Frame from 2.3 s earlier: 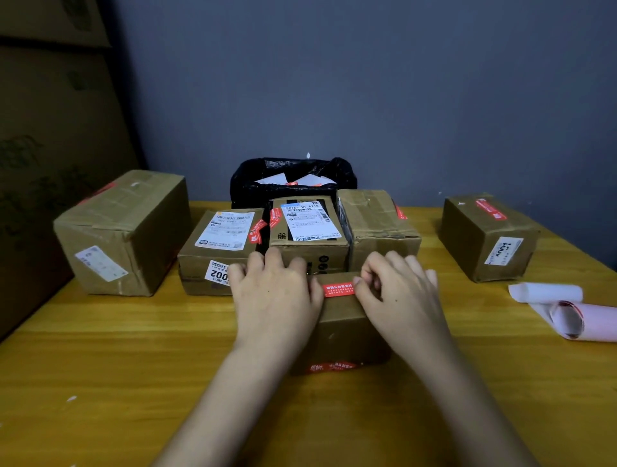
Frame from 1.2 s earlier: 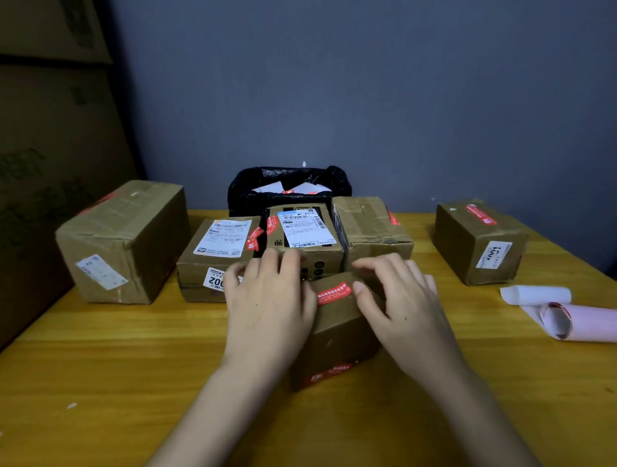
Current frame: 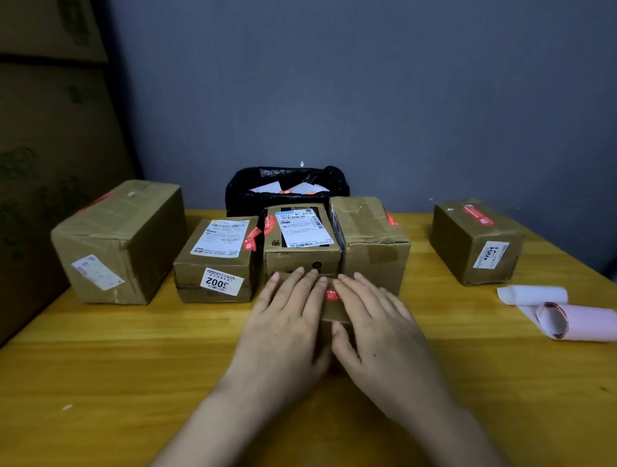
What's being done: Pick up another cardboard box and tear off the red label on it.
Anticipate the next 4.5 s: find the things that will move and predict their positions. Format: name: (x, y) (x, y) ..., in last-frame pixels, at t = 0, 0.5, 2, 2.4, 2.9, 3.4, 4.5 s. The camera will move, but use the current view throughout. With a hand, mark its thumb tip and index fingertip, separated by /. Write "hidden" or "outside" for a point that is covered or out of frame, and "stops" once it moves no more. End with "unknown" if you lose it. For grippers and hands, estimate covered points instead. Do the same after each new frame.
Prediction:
small cardboard box with barcode label: (326, 323) (323, 323) (320, 323) (316, 323) (329, 296) (332, 280) (314, 278)
crumpled red label: (320, 369) (320, 369) (320, 369) (320, 369) (320, 369) (320, 369) (324, 274)
left hand: (329, 339)/(316, 297) (323, 340)/(295, 299) (329, 322)/(307, 250) (306, 324)/(272, 254) (301, 287)/(275, 240) (286, 242)/(287, 251) (290, 288)/(246, 256)
right hand: (334, 320)/(333, 284) (324, 342)/(342, 308) (317, 325)/(334, 258) (320, 319)/(347, 262) (358, 265)/(370, 241) (374, 279)/(381, 232) (360, 269)/(359, 269)

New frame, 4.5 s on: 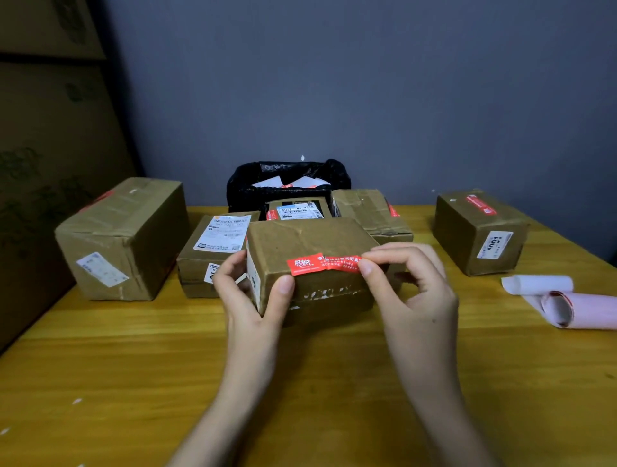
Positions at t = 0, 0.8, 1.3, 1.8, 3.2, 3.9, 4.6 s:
small cardboard box with barcode label: (316, 270) (309, 272) (310, 271) (305, 271) (300, 257) (304, 265) (327, 312)
crumpled red label: (326, 264) (328, 271) (332, 272) (334, 274) (343, 266) (344, 261) (377, 242)
left hand: (292, 279)/(248, 249) (293, 286)/(242, 252) (295, 289)/(243, 251) (292, 293)/(239, 251) (314, 305)/(230, 243) (311, 298)/(237, 247) (280, 271)/(259, 264)
right hand: (363, 260)/(361, 260) (360, 279)/(352, 255) (365, 277)/(364, 251) (365, 268)/(366, 252) (356, 256)/(358, 257) (324, 275)/(348, 256) (365, 257)/(372, 235)

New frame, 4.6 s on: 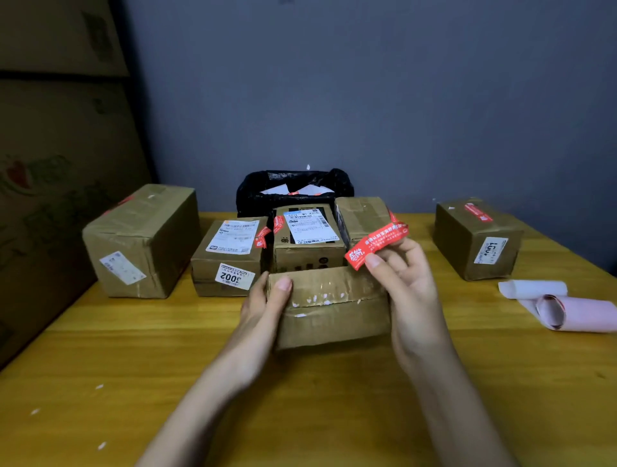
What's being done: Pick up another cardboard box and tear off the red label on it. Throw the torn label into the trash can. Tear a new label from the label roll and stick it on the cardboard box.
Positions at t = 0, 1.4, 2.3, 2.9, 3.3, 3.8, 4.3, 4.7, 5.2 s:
small cardboard box with barcode label: (330, 308) (313, 327) stops
crumpled red label: (376, 243) (322, 140) (304, 155) (298, 170) hidden hidden hidden hidden hidden
roll of red labels: (573, 311) (573, 311) (573, 311) (573, 311) (573, 311) (573, 311) (573, 311) (554, 310) (510, 304)
left hand: (287, 269)/(267, 264) (317, 150)/(316, 148) (294, 163)/(291, 161) (295, 172)/(296, 169) (282, 178)/(285, 186) (349, 149)/(338, 151) (513, 233)/(514, 223) (556, 306)/(538, 282) (510, 302)/(516, 280)
right hand: (364, 256)/(372, 236) (323, 141)/(321, 142) (307, 158)/(301, 163) (304, 168)/(300, 170) (300, 170)/(297, 175) (361, 147)/(379, 156) (574, 240)/(566, 230) (601, 298)/(609, 297) (525, 310)/(535, 279)

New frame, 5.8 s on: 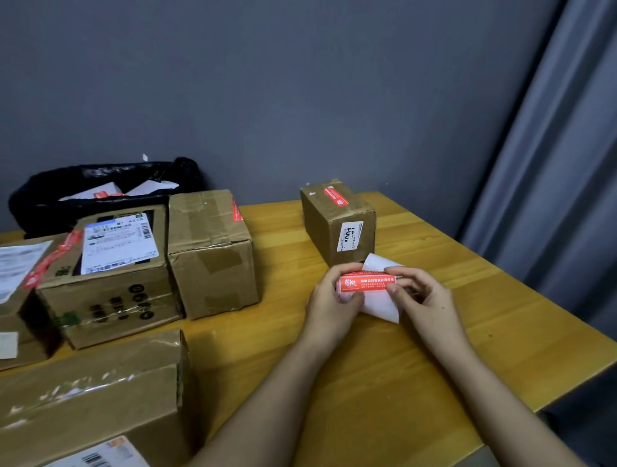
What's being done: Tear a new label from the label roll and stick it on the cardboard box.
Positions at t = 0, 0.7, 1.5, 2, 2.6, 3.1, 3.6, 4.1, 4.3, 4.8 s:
roll of red labels: (371, 288) (371, 289) (373, 291) (375, 295) (376, 302) (362, 309) stops
smooth red label: (366, 282) (365, 285) (367, 287) (388, 282) (401, 263) (307, 239) (69, 309) (60, 380) (55, 389) (54, 402)
left hand: (359, 297)/(366, 267) (367, 302)/(370, 267) (361, 298)/(363, 270) (372, 306)/(353, 261) (356, 296)/(352, 265) (275, 217)/(275, 204) (10, 296)/(16, 286) (12, 365)/outside (4, 360)/outside (18, 364)/(7, 338)
right hand: (388, 284)/(385, 272) (387, 284)/(388, 278) (394, 285)/(398, 271) (417, 271)/(416, 264) (416, 265)/(426, 253) (337, 221)/(341, 209) (123, 287)/(123, 266) (107, 332)/(124, 307) (94, 335)/(109, 304) (85, 343)/(89, 303)

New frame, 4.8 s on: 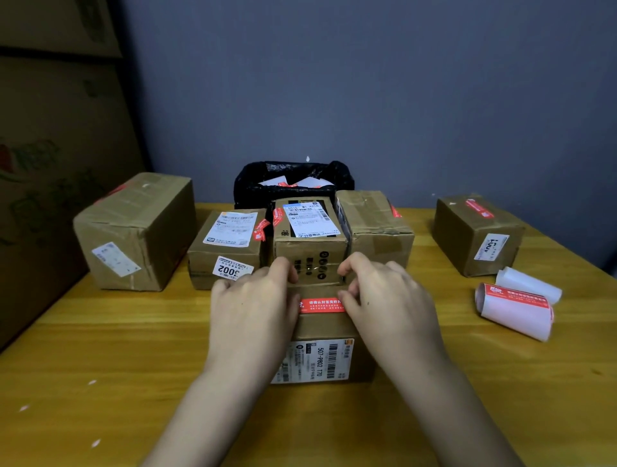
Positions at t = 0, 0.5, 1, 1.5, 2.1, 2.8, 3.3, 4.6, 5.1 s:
small cardboard box with barcode label: (320, 335) (320, 335) (320, 335) (320, 335) (320, 335) (323, 331) (322, 331) (455, 195) (426, 226)
smooth red label: (321, 305) (319, 306) (319, 306) (320, 305) (324, 305) (436, 213) stops
left hand: (302, 279)/(295, 263) (301, 281)/(296, 266) (300, 280)/(294, 268) (297, 285)/(285, 277) (325, 344)/(307, 303) (325, 338)/(290, 259) (317, 346)/(290, 267) (400, 255)/(387, 201) (396, 253)/(389, 211)
right hand: (334, 276)/(334, 253) (334, 276)/(331, 258) (337, 284)/(328, 261) (338, 292)/(330, 273) (329, 346)/(327, 298) (314, 340)/(352, 267) (322, 337)/(349, 269) (448, 216)/(500, 183) (415, 244)/(454, 215)

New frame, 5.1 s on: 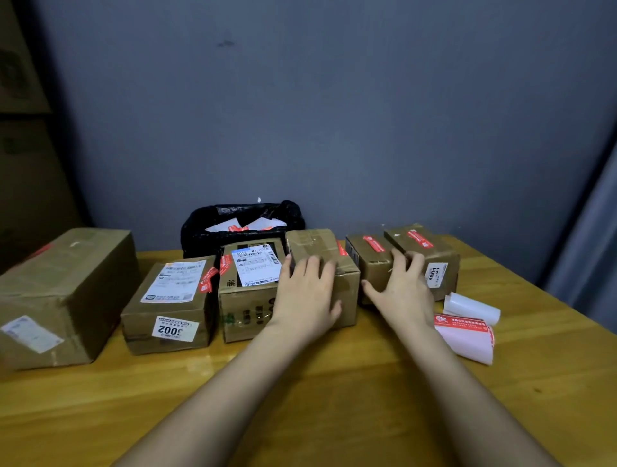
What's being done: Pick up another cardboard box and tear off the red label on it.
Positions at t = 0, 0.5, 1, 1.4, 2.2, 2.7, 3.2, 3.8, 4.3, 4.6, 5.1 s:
small cardboard box with barcode label: (371, 262) (370, 269) (336, 257) stops
taped cardboard box: (326, 265) (326, 265) (321, 274) (320, 267) (342, 238) (294, 223) (269, 220) (262, 208) (264, 207) (260, 208) (249, 198)
red label with white print: (341, 249) (341, 249) (341, 249) (341, 249) (341, 249) (341, 249) (341, 249) (341, 249) (276, 217) (272, 218) (280, 218)
left hand: (344, 293)/(334, 251) (343, 296)/(334, 251) (314, 277)/(292, 249) (307, 266)/(303, 248) (282, 213)/(277, 208) (185, 202)/(229, 219) (205, 207)/(218, 211) (205, 202)/(206, 202) (206, 202)/(205, 199) (206, 202)/(197, 201) (212, 206)/(178, 193)
right hand: (364, 279)/(396, 248) (367, 284)/(399, 253) (327, 275)/(357, 244) (303, 281)/(352, 247) (347, 295)/(409, 226) (336, 279)/(376, 190) (310, 268)/(332, 190) (293, 206)/(294, 195) (295, 208)/(294, 206) stops

